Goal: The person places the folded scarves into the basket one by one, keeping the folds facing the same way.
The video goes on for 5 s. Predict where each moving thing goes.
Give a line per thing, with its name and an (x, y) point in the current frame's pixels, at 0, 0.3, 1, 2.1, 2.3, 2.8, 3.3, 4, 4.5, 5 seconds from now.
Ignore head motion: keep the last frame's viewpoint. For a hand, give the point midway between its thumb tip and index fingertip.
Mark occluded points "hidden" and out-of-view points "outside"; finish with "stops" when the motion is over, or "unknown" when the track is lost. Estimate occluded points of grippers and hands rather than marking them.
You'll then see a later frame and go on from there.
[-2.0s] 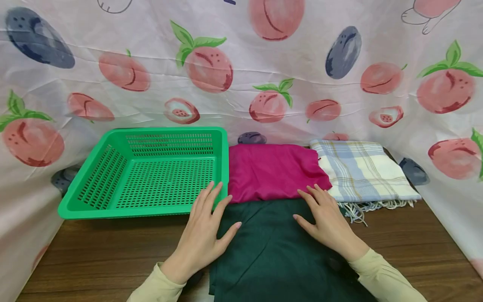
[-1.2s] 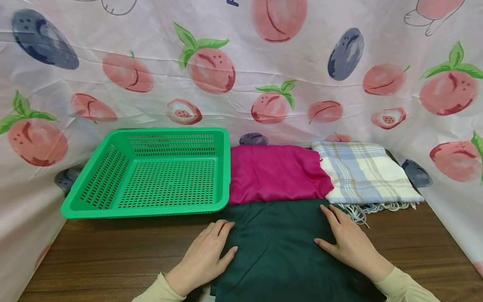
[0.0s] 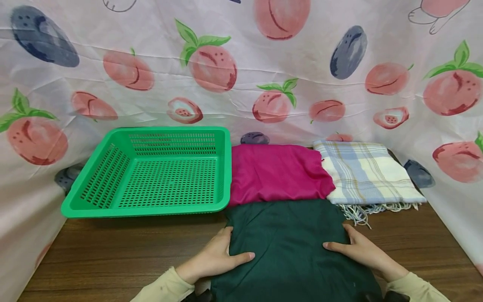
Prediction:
dark green folded scarf: (287, 251) (289, 251) (290, 251) (291, 242) (285, 234) (253, 201) (217, 168) (161, 130) (151, 135) (164, 160)
left hand: (235, 238) (242, 239) (241, 242) (241, 223) (234, 214) (196, 177) (155, 138) (102, 100) (92, 107) (111, 137)
right hand: (325, 231) (322, 230) (312, 229) (326, 216) (321, 206) (291, 173) (259, 144) (213, 108) (198, 118) (199, 139)

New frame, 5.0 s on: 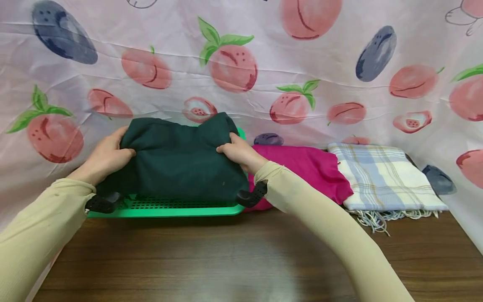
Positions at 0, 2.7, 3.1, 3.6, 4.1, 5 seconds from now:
dark green folded scarf: (180, 160) (179, 177) stops
left hand: (126, 137) (146, 195) (154, 194) (176, 207) (204, 211) (250, 208)
right hand: (215, 139) (195, 206) (210, 203) (256, 205) (282, 206) (307, 197)

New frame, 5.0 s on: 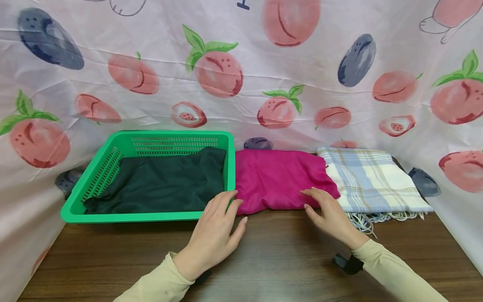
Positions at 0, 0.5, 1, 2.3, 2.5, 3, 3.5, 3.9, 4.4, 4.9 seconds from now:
magenta folded scarf: (282, 180) (282, 180) (282, 180) (283, 204) (284, 210) (285, 224) (287, 239) (286, 246) stops
left hand: (236, 211) (259, 216) (253, 210) (251, 229) (252, 236) (250, 257) (250, 279) (252, 282) (229, 249) (218, 234)
right hand: (294, 199) (293, 196) (291, 196) (297, 226) (299, 233) (305, 249) (308, 258) (313, 273) (330, 235) (339, 228)

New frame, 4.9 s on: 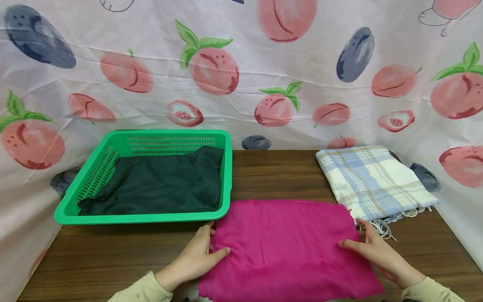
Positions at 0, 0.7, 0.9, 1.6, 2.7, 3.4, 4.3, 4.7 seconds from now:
magenta folded scarf: (287, 247) (291, 250) (290, 252) (288, 251) (290, 233) (260, 217) (212, 190) (188, 178)
left hand: (215, 235) (247, 249) (249, 256) (242, 240) (236, 213) (200, 196) (153, 174) (131, 160)
right hand: (339, 228) (316, 240) (312, 247) (314, 233) (325, 217) (298, 201) (256, 176) (235, 165)

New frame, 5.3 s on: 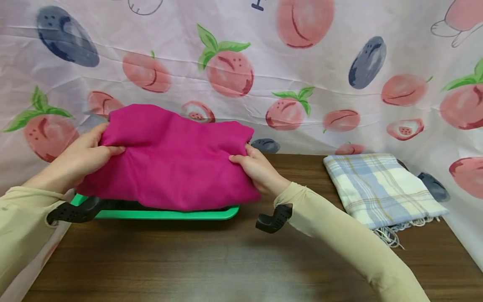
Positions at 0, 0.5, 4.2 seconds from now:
right hand: (220, 151) (209, 153) (229, 199)

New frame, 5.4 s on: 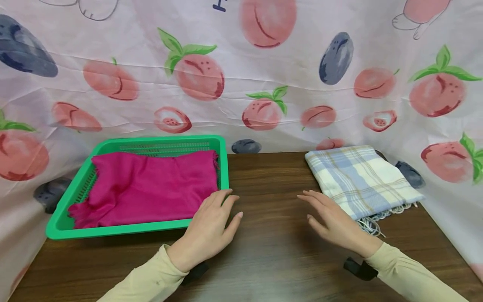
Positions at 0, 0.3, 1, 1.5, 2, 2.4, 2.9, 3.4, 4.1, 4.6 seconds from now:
blue and white plaid scarf: (361, 179) (361, 179) (363, 179) (357, 186) (341, 202) (328, 215) (313, 226) (306, 233) (302, 234) (301, 234)
left hand: (231, 207) (248, 212) (258, 221) (258, 225) (255, 228) (254, 229) (252, 232) (246, 230) (256, 234) (257, 235)
right hand: (294, 204) (314, 202) (324, 199) (312, 209) (296, 223) (282, 237) (266, 254) (260, 260) (312, 230) (327, 226)

